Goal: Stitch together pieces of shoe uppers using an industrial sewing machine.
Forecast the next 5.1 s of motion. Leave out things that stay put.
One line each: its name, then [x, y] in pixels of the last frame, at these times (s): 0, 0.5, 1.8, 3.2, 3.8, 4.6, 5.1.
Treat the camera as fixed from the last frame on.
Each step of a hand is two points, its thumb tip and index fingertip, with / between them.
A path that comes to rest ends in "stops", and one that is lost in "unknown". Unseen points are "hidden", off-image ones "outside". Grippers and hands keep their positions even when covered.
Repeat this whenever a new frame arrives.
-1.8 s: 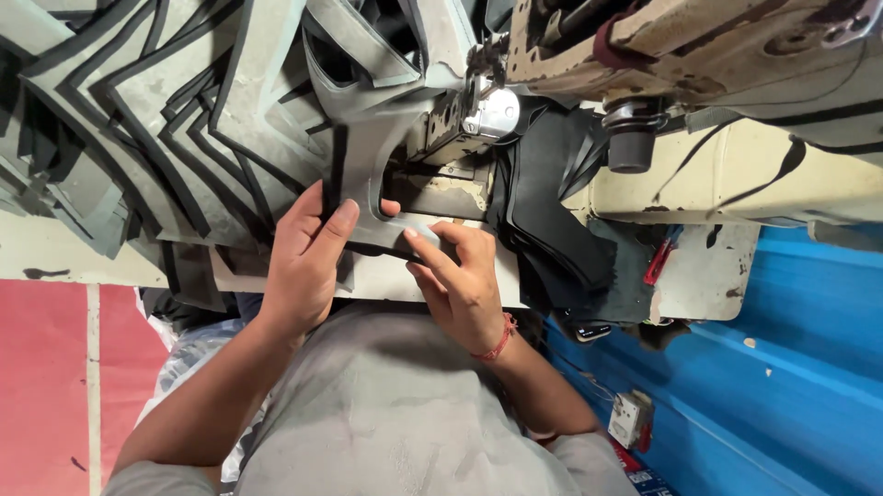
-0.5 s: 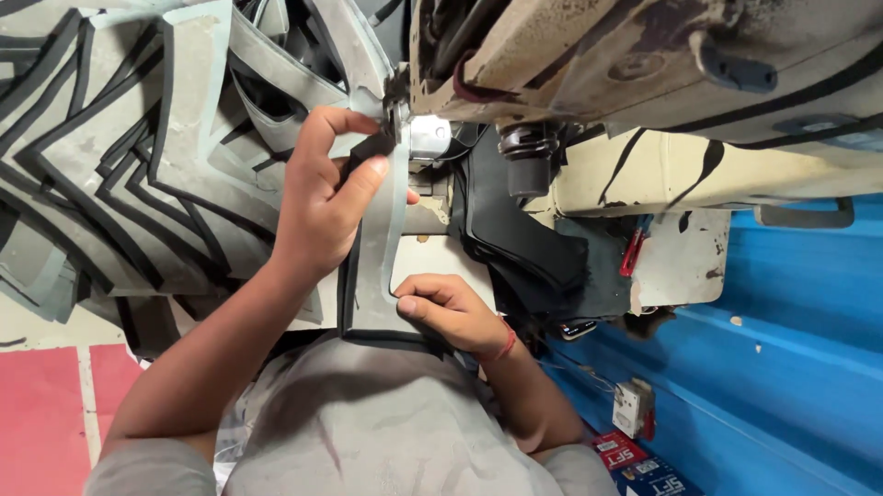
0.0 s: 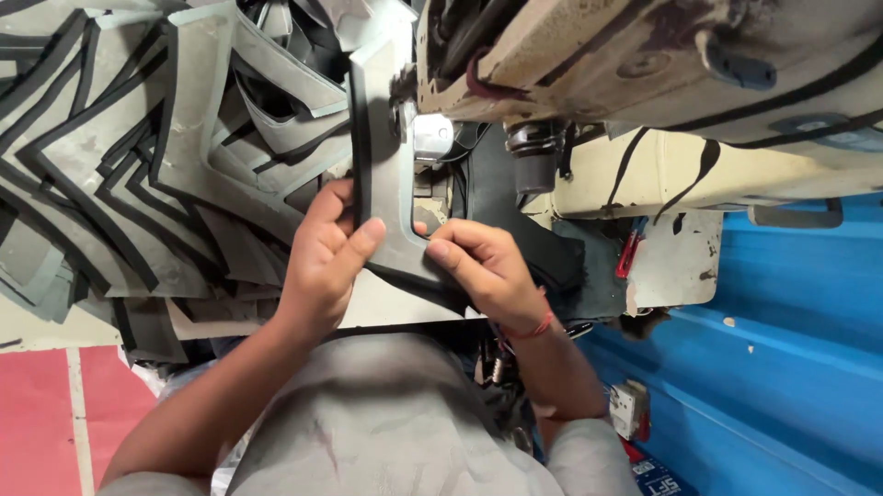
grey L-shaped shoe upper with black lining: [389, 207] [394, 123] [373, 70] [348, 95] stops
grey L-shaped shoe upper piece: [190, 152] [190, 152] [190, 152] [190, 152] [190, 152] [220, 224] [273, 289]
black shoe lining piece: [504, 209] [504, 209] [504, 209] [500, 193] [478, 229] [327, 314] [274, 245]
left hand: [377, 225]/[378, 186] [380, 159]/[360, 149] [341, 63]/[341, 71] [382, 293]/[386, 279] [379, 319]/[371, 264] [348, 340]/[361, 337] [280, 261]/[302, 235]
right hand: [437, 246]/[435, 261] [434, 168]/[434, 181] [388, 297]/[387, 289] [502, 226]/[503, 220] [427, 256]/[430, 254] [357, 269]/[355, 258] [396, 315]/[370, 288]

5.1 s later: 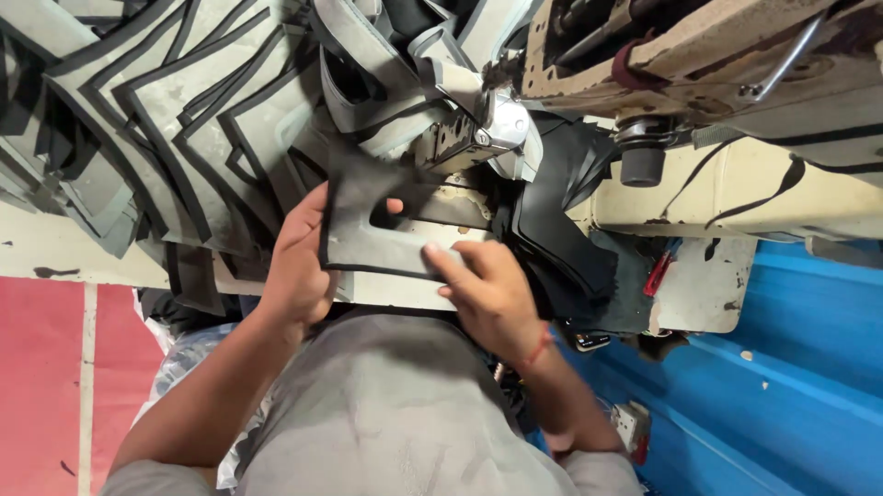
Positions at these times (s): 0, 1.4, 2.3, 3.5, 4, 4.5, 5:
grey L-shaped shoe upper piece: [359, 231] [389, 232] [436, 223] [486, 97] [483, 52] outside [443, 37]
black shoe lining piece: [352, 193] [361, 261] [395, 251] [445, 154] [438, 75] outside outside
left hand: [354, 210]/[374, 189] [382, 193]/[401, 170] [449, 124]/[450, 88] [454, 90]/[436, 81] [422, 145]/[422, 145] [433, 39]/[432, 51] [420, 158]/[416, 148]
right hand: [450, 283]/[436, 250] [419, 262]/[420, 269] [434, 269]/[429, 284] [481, 137]/[472, 143] [487, 140]/[471, 153] [507, 157]/[497, 143] [598, 152]/[648, 159]

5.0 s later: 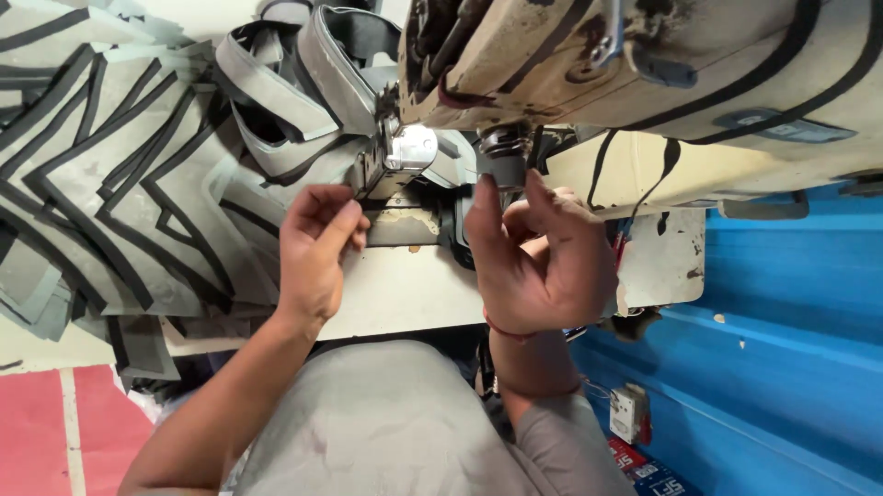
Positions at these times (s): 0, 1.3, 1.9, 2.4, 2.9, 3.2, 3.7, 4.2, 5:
grey L-shaped shoe upper piece: [196, 182] [207, 210] [311, 249] [293, 231] [334, 287] [374, 285] [369, 252] [379, 184] [373, 134]
black shoe lining piece: hidden [368, 412] [292, 279] [268, 248] [310, 316] [348, 313] [344, 274] [354, 199] [347, 156]
left hand: [352, 208]/[348, 199] [378, 439]/[376, 421] [286, 248]/[326, 246] [296, 273]/[291, 230] [312, 216]/[326, 217] [376, 213]/[362, 170] [362, 190]/[355, 153] [375, 236]/[365, 222] [352, 229]/[344, 226]
right hand: [488, 186]/[530, 186] [253, 289]/[229, 229] [381, 314]/[361, 287] [350, 287]/[342, 245] [383, 320]/[381, 325] [406, 327]/[398, 327] [406, 303]/[407, 317] [431, 227]/[430, 237] [395, 191]/[388, 197]

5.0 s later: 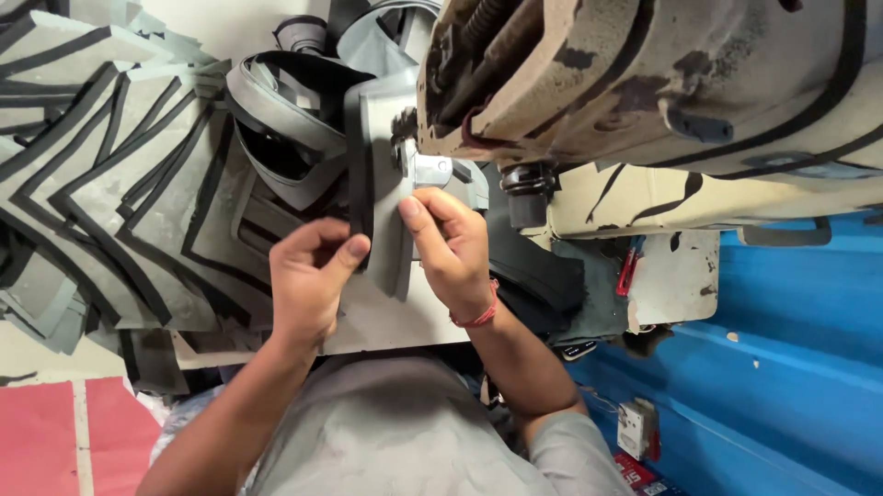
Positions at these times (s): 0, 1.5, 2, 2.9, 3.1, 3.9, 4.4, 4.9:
grey L-shaped shoe upper piece: [385, 152] [343, 120] [343, 120] [343, 120] [343, 120] [343, 120] [343, 120] hidden
black shoe lining piece: [359, 172] [321, 115] [321, 115] hidden hidden hidden hidden hidden
grey L-shaped shoe upper piece: [214, 227] [214, 227] [232, 239] [304, 263] [316, 263] [384, 302] [377, 281] [391, 230]
black shoe lining piece: [527, 269] [447, 291] [389, 433] [285, 285] [295, 279] [359, 330] [352, 309] [365, 237]
left hand: [363, 243]/[354, 239] [395, 334]/[397, 287] [389, 459]/[381, 429] [313, 294]/[338, 274] [318, 297]/[342, 276] [391, 234]/[389, 201] [382, 184]/[370, 153] [391, 275]/[383, 247]
right hand: [407, 208]/[399, 213] [436, 309]/[419, 302] [296, 311]/[267, 269] [373, 330]/[368, 294] [361, 339]/[370, 290] [411, 336]/[409, 345] [412, 328]/[410, 337] [445, 266]/[444, 277]

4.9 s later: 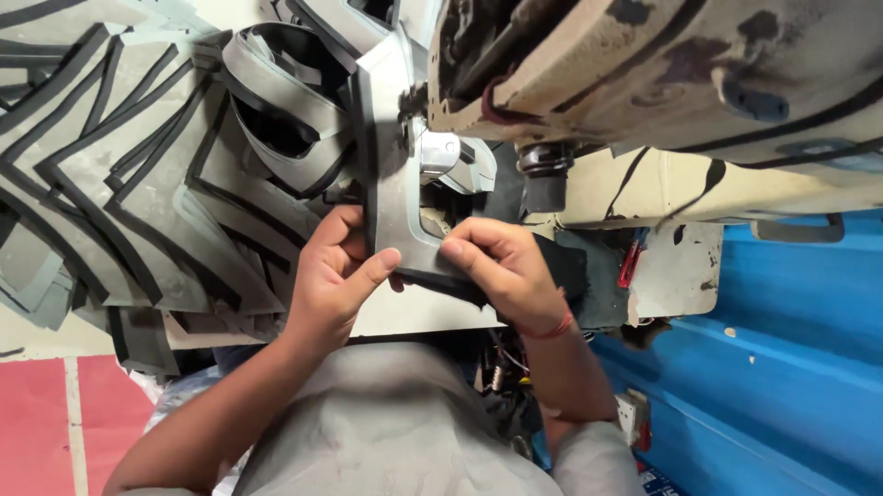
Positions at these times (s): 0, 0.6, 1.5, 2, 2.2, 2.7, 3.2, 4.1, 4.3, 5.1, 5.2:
grey L-shaped shoe upper piece: [396, 207] [399, 149] [383, 78] [351, 90] stops
black shoe lining piece: [368, 214] [385, 199] [356, 85] hidden hidden hidden hidden hidden hidden hidden hidden
grey L-shaped shoe upper piece: [221, 165] [221, 165] [221, 165] [221, 165] [221, 165] [221, 165] [216, 196] [310, 264] [306, 245] [335, 292] [352, 291]
black shoe lining piece: [518, 246] [518, 246] [518, 246] [518, 246] [494, 241] [399, 316] [401, 390] [304, 277] [301, 256] [315, 315] [330, 314]
left hand: [393, 255]/[386, 225] [379, 120]/[368, 104] [356, 131]/[368, 125] [354, 167]/[357, 155] [390, 242]/[393, 229] [399, 330]/[404, 299] [388, 410]/[381, 394] [312, 245]/[345, 242] [289, 251]/[339, 245] [301, 189]/[320, 180] [327, 194]/[343, 188]
right hand: [449, 248]/[448, 260] [420, 185]/[410, 186] [409, 177]/[389, 187] [431, 266]/[431, 259] [487, 231]/[493, 218] [396, 293]/[409, 289] [314, 250]/[300, 221] [391, 322]/[366, 294] [380, 307]/[368, 274] [393, 318]/[392, 324] [401, 319]/[402, 323]

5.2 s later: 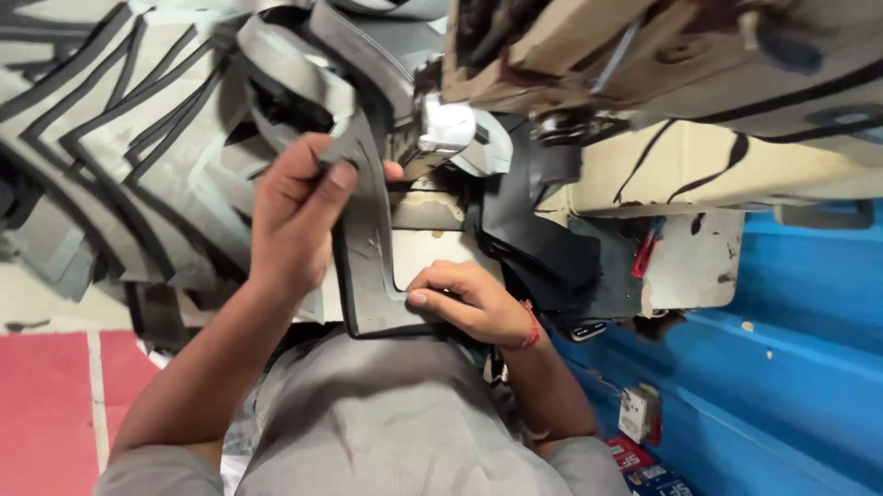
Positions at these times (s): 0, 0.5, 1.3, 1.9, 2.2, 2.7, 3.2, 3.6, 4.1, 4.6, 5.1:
grey L-shaped shoe upper piece: [370, 262] [402, 265] [414, 184] [422, 120] [413, 115] [407, 58] [387, 11] [380, 45] stops
black shoe lining piece: [345, 289] [380, 286] [389, 186] [412, 162] [394, 117] [383, 60] outside hidden hidden hidden hidden
grey L-shaped shoe upper piece: hidden [220, 163] [220, 163] [220, 163] [220, 163] [220, 163] [220, 163] [220, 163] [192, 182] [319, 166] [304, 236]
black shoe lining piece: [531, 234] [531, 234] [531, 234] [531, 234] [531, 234] [531, 234] [531, 234] [518, 201] [418, 375] [347, 263] [304, 227]
left hand: [346, 167]/[362, 162] [406, 168]/[399, 137] [406, 232]/[397, 187] [395, 92]/[387, 77] [387, 160]/[379, 156] [371, 150]/[370, 138] [373, 59]/[370, 60] [383, 183]/[404, 206] [417, 409]/[410, 392] [352, 252]/[373, 250] [313, 225]/[349, 208]
right hand: [414, 299]/[415, 303] [428, 305]/[425, 316] [464, 236]/[461, 247] [440, 164]/[429, 161] [428, 169]/[419, 161] [430, 157]/[430, 185] [501, 201]/[511, 183] [487, 214]/[494, 210] [214, 274]/[193, 203] [427, 238]/[420, 216] [391, 280]/[380, 248]

